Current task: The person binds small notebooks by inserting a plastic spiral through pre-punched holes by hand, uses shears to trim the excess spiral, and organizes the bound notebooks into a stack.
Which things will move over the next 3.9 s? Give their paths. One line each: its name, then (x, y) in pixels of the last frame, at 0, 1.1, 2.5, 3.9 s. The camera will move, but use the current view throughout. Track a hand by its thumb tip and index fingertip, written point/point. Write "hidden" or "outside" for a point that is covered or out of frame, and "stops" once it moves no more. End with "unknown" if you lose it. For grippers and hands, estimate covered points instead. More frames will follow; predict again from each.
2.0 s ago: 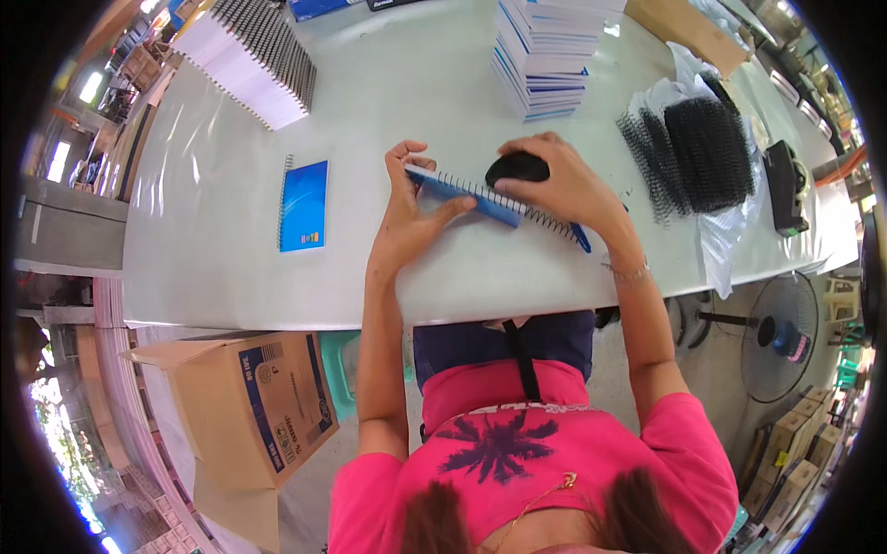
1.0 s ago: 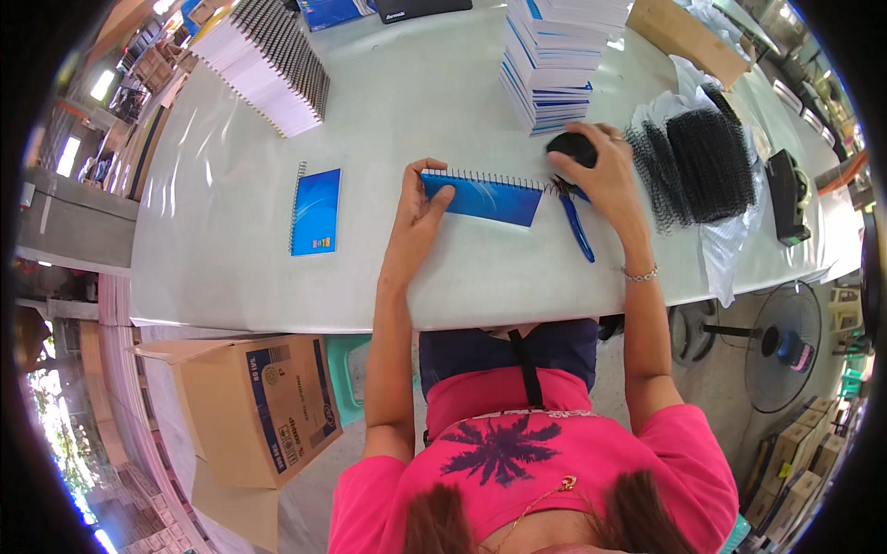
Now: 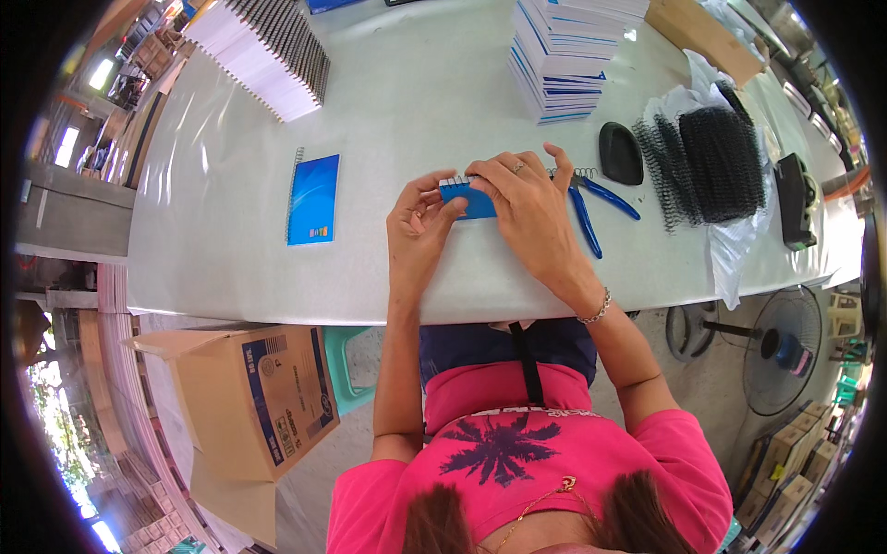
small blue spiral notebook: (485, 199) (518, 199) (471, 215) (311, 200)
blue-handled shears: (593, 202) (641, 200) (450, 270) (599, 204)
left hand: (462, 194)/(451, 177) (465, 206)/(456, 194) (432, 217)/(426, 195) (305, 161)/(314, 136)
right hand: (481, 184)/(475, 177) (607, 217)/(636, 187) (456, 302)/(470, 238) (585, 228)/(610, 186)

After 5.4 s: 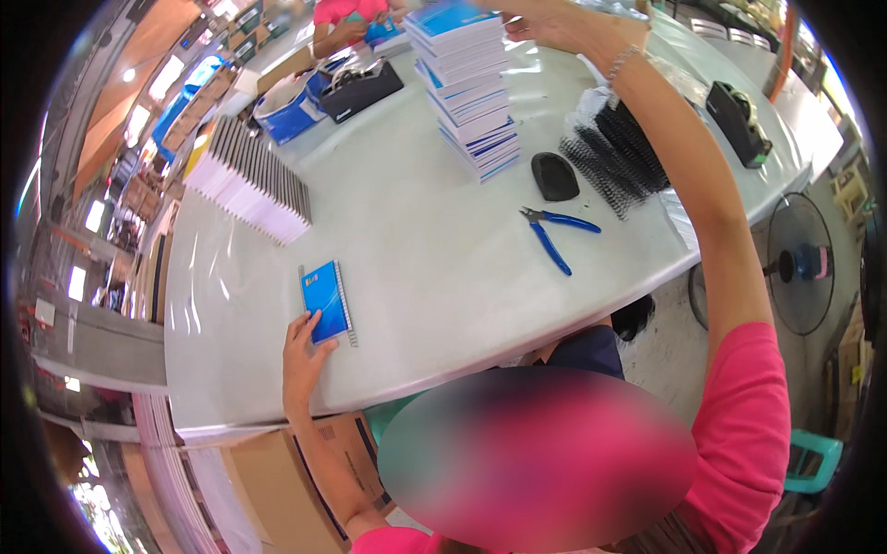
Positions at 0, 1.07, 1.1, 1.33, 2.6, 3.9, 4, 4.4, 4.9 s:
small blue notebook: (450, 19) (437, 198) (441, 207) (471, 245) (466, 252) stops
black plastic spiral: hidden hidden hidden hidden (692, 119) (553, 230) (556, 229) (552, 227) (552, 217)
left hand: (334, 344)/(318, 313) (400, 207)/(401, 185) (400, 214)/(402, 193) (438, 250)/(455, 232) (509, 247)/(465, 242) (503, 249)/(472, 239) (505, 248)/(471, 237) (493, 241)/(470, 233) (472, 237)/(421, 225)
right hand: outside/(481, 15) (557, 135)/(560, 109) (579, 120)/(585, 97) (683, 126)/(688, 117) (691, 111)/(690, 111) (515, 242)/(515, 228) (516, 240)/(515, 228) (514, 226)/(516, 223) (506, 226)/(506, 224)

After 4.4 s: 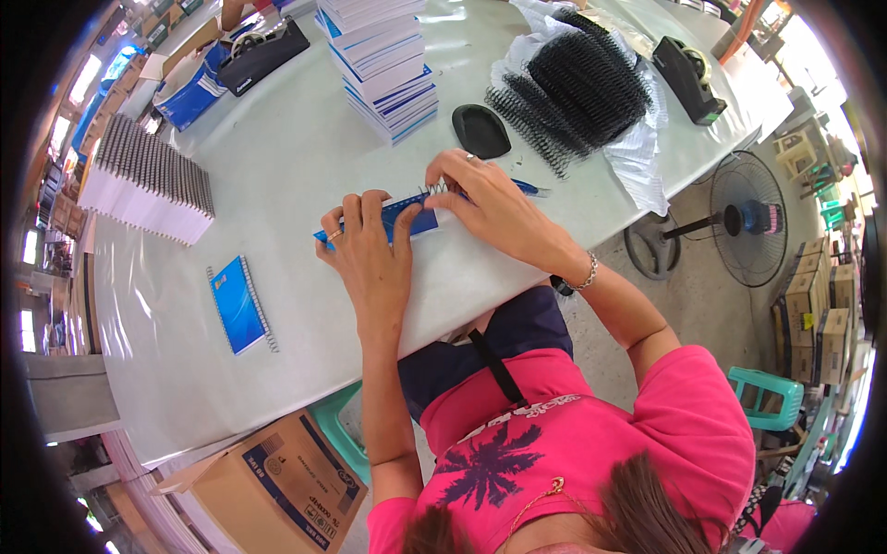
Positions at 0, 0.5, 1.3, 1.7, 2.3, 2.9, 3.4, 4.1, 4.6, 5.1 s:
small blue notebook: (384, 222) (378, 223) (358, 257) (358, 259) (367, 253) (360, 255) (366, 256) (368, 251) (361, 247) (371, 250)
black rubber pad: (481, 132) (481, 132) (424, 173) (410, 208) (422, 222) (405, 197) (397, 219) (367, 189) (383, 239) (372, 206)
black plastic spiral: (482, 190) (482, 178) (458, 241) (450, 240) (456, 238) (438, 235) (422, 242) (403, 226) (412, 223) (420, 221)
left hand: (413, 211)/(385, 203) (387, 209)/(326, 202) (385, 254)/(318, 245) (387, 255)/(317, 245) (392, 249)/(327, 236) (388, 253)/(297, 224) (389, 257)/(297, 224) (381, 246)/(305, 224) (363, 242)/(317, 236) (367, 247)/(317, 238)
right hand: (436, 192)/(438, 187) (426, 193)/(427, 190) (454, 184)/(422, 170) (418, 242)/(404, 217) (438, 216)/(422, 216) (416, 192)/(410, 203) (402, 230)/(401, 219) (380, 242)/(379, 190) (409, 277)/(395, 238) (367, 210)/(391, 205)

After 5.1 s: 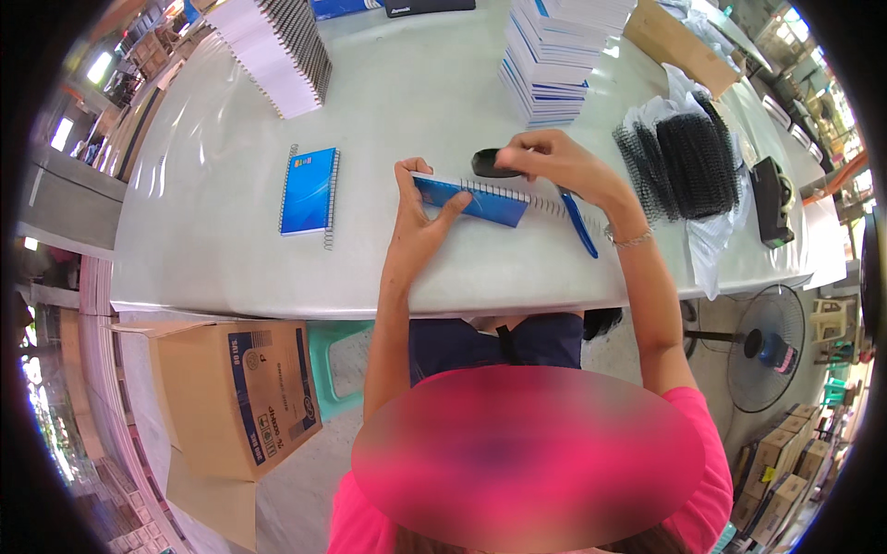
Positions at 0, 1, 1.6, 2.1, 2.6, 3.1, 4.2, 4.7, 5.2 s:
black rubber pad: (499, 163) (508, 168) (533, 159) (514, 170) (523, 159) (522, 165) (487, 177) (489, 178) (479, 174)
left hand: (470, 196)/(427, 166) (468, 194)/(439, 168) (469, 196)/(437, 172) (472, 195)/(440, 170) (473, 196)/(439, 171) (474, 198)/(440, 172) (467, 200)/(439, 170) (465, 198)/(444, 173) (461, 195)/(444, 157)
right hand: (496, 164)/(507, 173) (538, 156)/(508, 171) (551, 154)/(522, 159) (530, 170)/(516, 174) (545, 152)/(521, 166) (550, 159)/(520, 166) (497, 191)/(497, 184) (494, 195)/(501, 185) (494, 181)/(485, 181)

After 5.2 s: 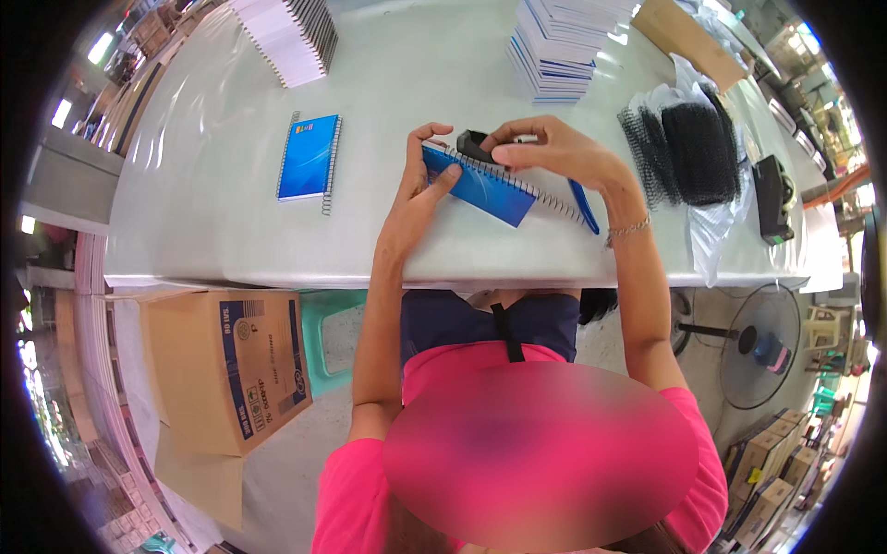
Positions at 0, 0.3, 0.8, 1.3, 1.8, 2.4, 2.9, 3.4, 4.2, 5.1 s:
small blue notebook: (478, 186) (476, 188) (477, 188) (479, 187) (475, 189) (492, 183) (480, 178) (478, 188) (496, 189) (498, 180)
black rubber pad: (482, 147) (472, 149) (474, 146) (469, 139) (464, 149) (508, 127) (605, 138) stops
blue-handled shears: (583, 201) (583, 201) (583, 201) (583, 201) (583, 201) (583, 201) (583, 201) (583, 201) (577, 184) (472, 227)
black plastic spiral: (513, 181) (512, 186) (513, 186) (508, 177) (505, 188) (513, 161) (498, 152) (508, 157) (514, 170) (508, 160)
left hand: (463, 169)/(446, 131) (459, 173)/(442, 127) (463, 172)/(446, 123) (457, 168)/(442, 114) (441, 164)/(438, 117) (459, 164)/(459, 123) (458, 183)/(458, 153) (450, 194)/(436, 183) (467, 194)/(458, 171) (448, 197)/(456, 171)
right hand: (496, 155)/(487, 157) (486, 167)/(477, 159) (485, 165)/(474, 158) (480, 148)/(465, 145) (473, 152)/(480, 166) (508, 142)/(519, 134) (490, 160)/(490, 128) (462, 178)/(459, 173) (565, 203)/(595, 169) (467, 261)/(481, 209)

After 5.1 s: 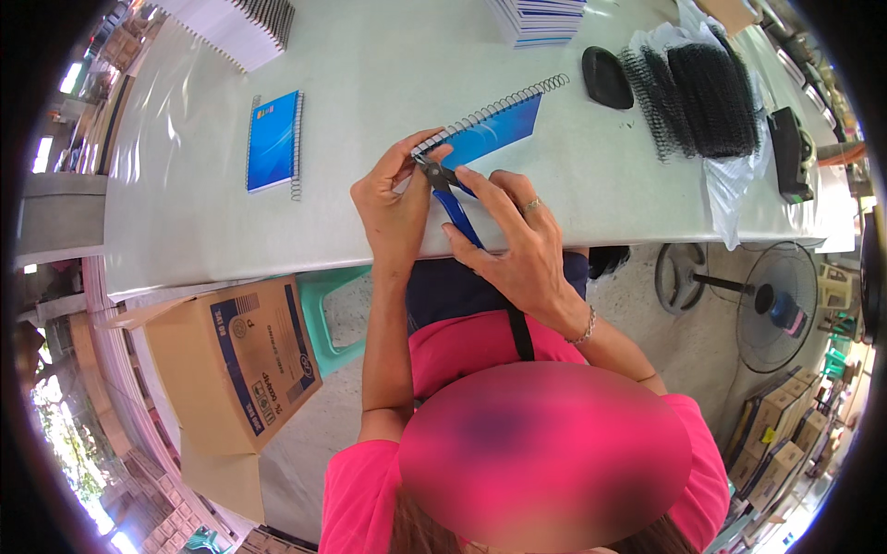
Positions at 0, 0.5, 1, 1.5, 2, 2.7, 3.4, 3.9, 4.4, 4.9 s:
small blue notebook: (485, 133) (363, 97) (261, 141) (274, 140) stops
small blue notebook: hidden hidden hidden hidden hidden outside (436, 125) stops
blue-handled shears: (453, 194) (530, 165) (571, 122) (583, 129) stops
black plastic spiral: (493, 109) (336, 64) (233, 133) (250, 135) (252, 130) stops
black plastic spiral: hidden hidden hidden hidden hidden hidden hidden (740, 126) (716, 81) (559, 126)
left hand: (427, 159)/(433, 129) (313, 123)/(297, 108) (234, 164)/(233, 170) (249, 166)/(244, 179) (251, 166)/(246, 178) (241, 92)/(222, 80) (424, 126)/(439, 111) (495, 140)/(450, 114) (498, 131)/(454, 114) (497, 133)/(460, 114)
right hand: (454, 230)/(464, 170) (538, 164)/(531, 135) (567, 141)/(576, 104) (605, 98)/(609, 72) unknown

